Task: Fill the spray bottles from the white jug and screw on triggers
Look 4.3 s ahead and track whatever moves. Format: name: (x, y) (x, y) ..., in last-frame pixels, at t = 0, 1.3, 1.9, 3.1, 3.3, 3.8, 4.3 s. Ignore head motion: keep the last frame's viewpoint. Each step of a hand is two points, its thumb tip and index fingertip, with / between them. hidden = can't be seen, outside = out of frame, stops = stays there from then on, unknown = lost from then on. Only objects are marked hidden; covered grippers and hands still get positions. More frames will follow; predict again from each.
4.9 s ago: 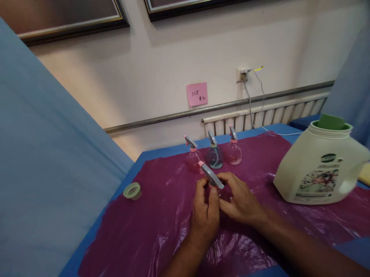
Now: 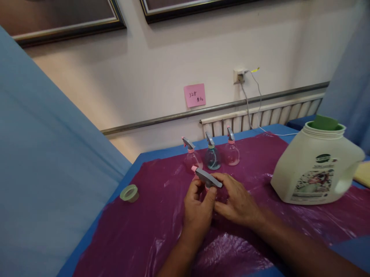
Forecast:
left hand: (213, 185)/(210, 179) (215, 187)/(212, 181) (217, 193)/(214, 181) (221, 193)/(213, 182) stops
right hand: (213, 198)/(208, 179) (214, 197)/(211, 180) (216, 200)/(210, 185) (213, 187)/(214, 169) (213, 186)/(215, 170) (213, 188)/(212, 178) (215, 188)/(213, 174)

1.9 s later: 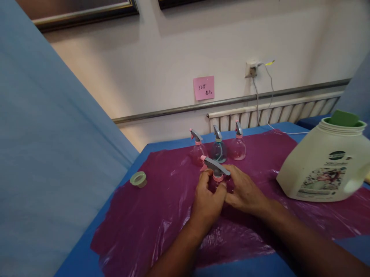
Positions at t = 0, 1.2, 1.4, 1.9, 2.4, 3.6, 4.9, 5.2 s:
grey and pink spray trigger head: (216, 168) (218, 165) (218, 166) (218, 166) (218, 166) (217, 166) (215, 169) (224, 166)
right hand: (220, 189)/(216, 175) (219, 177)/(220, 160) (218, 175)/(221, 161) (219, 177)/(218, 168) (221, 177)/(219, 164) (219, 177)/(217, 169) (221, 176)/(219, 163) (232, 172)/(230, 165)

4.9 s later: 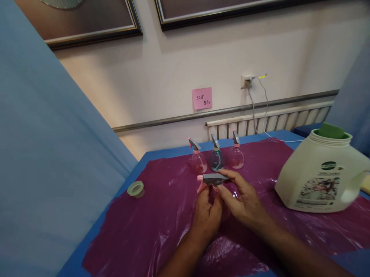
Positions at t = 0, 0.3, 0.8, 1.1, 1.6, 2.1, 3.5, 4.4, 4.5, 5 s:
grey and pink spray trigger head: (214, 179) (222, 176) (275, 158) (190, 194) (114, 255) (130, 241) stops
clear pink spray bottle: (217, 199) (220, 197) (220, 198) (227, 206) (222, 199) (219, 201) stops
left hand: (220, 190)/(219, 180) (223, 190)/(221, 183) (223, 193)/(219, 182) (230, 197)/(222, 183) (231, 199)/(218, 177) (216, 188)/(208, 174) (123, 191)/(134, 182) unknown
right hand: (220, 186)/(218, 173) (230, 183)/(228, 175) (277, 174)/(287, 166) (196, 210)/(196, 209) (127, 246)/(128, 241) (140, 267)/(145, 256) (296, 238)/(298, 239) (294, 235)/(297, 243) (294, 236)/(297, 244) (243, 192)/(239, 190)

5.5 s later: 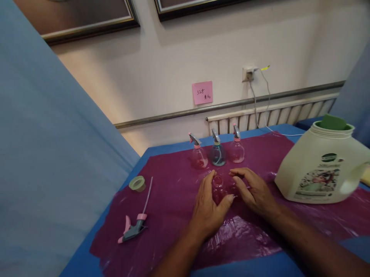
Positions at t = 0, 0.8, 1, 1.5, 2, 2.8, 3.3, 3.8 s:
left hand: (228, 197)/(215, 171) (224, 193)/(212, 172) (221, 190)/(213, 172) (217, 188)/(215, 176) (216, 187)/(216, 178) (217, 186)/(215, 177) (207, 179)/(203, 200) (208, 175)/(206, 205)
right hand: (235, 179)/(231, 174) (229, 184)/(227, 180) (230, 184)/(228, 181) (230, 184)/(228, 183) (229, 186)/(227, 187) (227, 184)/(227, 186) (233, 175)/(247, 191) (237, 173)/(251, 193)

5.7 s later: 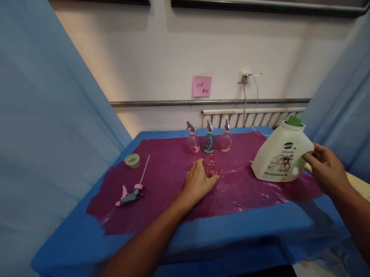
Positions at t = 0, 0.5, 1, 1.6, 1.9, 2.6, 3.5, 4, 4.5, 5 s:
white jug with green spout: (283, 155) (287, 154) (277, 153) (267, 158) (264, 160) (260, 160) (262, 159) (263, 158) (265, 155) (266, 153)
left hand: (215, 176)/(204, 161) (209, 174)/(202, 157) (211, 174)/(200, 158) (212, 175)/(201, 156) (209, 176)/(200, 155) (208, 176)/(199, 157) (205, 174)/(201, 157) stops
right hand: (298, 155)/(301, 146) (297, 155)/(296, 152) (293, 146)/(291, 142) (282, 147)/(279, 144) (281, 149)/(278, 149) (273, 150)/(268, 146) unknown

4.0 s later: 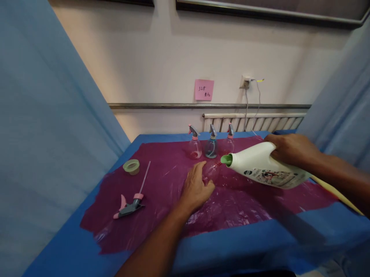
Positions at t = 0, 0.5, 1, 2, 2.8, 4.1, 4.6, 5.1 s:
white jug with green spout: (269, 165) (271, 163) (273, 161) (273, 157) (275, 155) stops
right hand: (273, 150)/(268, 147) (272, 148)/(268, 147) (273, 145)/(268, 145) (272, 142)/(269, 142) (272, 140)/(268, 141) (274, 137)/(265, 138) stops

